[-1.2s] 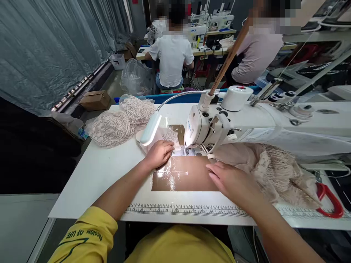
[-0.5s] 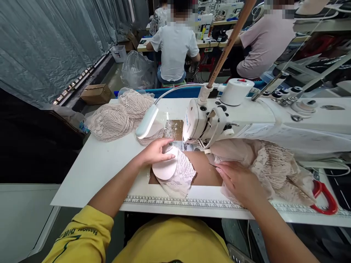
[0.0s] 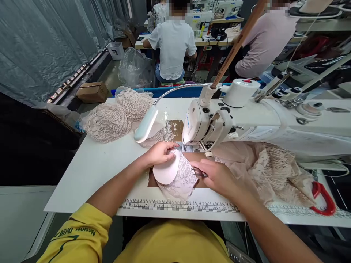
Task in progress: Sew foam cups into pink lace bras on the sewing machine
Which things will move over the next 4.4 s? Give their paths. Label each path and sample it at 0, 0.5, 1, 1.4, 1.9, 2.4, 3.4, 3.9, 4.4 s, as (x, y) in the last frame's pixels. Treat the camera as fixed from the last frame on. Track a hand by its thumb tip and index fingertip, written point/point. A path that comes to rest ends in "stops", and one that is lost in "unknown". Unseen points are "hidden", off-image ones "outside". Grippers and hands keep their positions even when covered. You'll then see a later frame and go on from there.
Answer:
pink lace bra piece with foam cup: (175, 174) (182, 178) (176, 168) (175, 168) (173, 168) (173, 163) (175, 164) (173, 182) (177, 184)
small metal thread snips: (199, 173) (191, 169) (190, 166) (190, 169) (191, 172) (190, 171) (197, 162) (192, 164) hidden
left hand: (175, 156)/(180, 146) (182, 169)/(185, 163) (174, 161)/(185, 154) (175, 159)/(185, 153) (177, 161)/(186, 157) (176, 160)/(185, 157) (175, 175)/(175, 164) (180, 164)/(183, 153) (184, 165)/(181, 166)
right hand: (202, 172)/(189, 166) (196, 168)/(185, 157) (194, 164)/(186, 157) (195, 166)/(185, 157) (196, 168)/(186, 161) (195, 167)/(185, 161) (191, 161)/(185, 154) (188, 165)/(182, 152) (193, 160)/(185, 153)

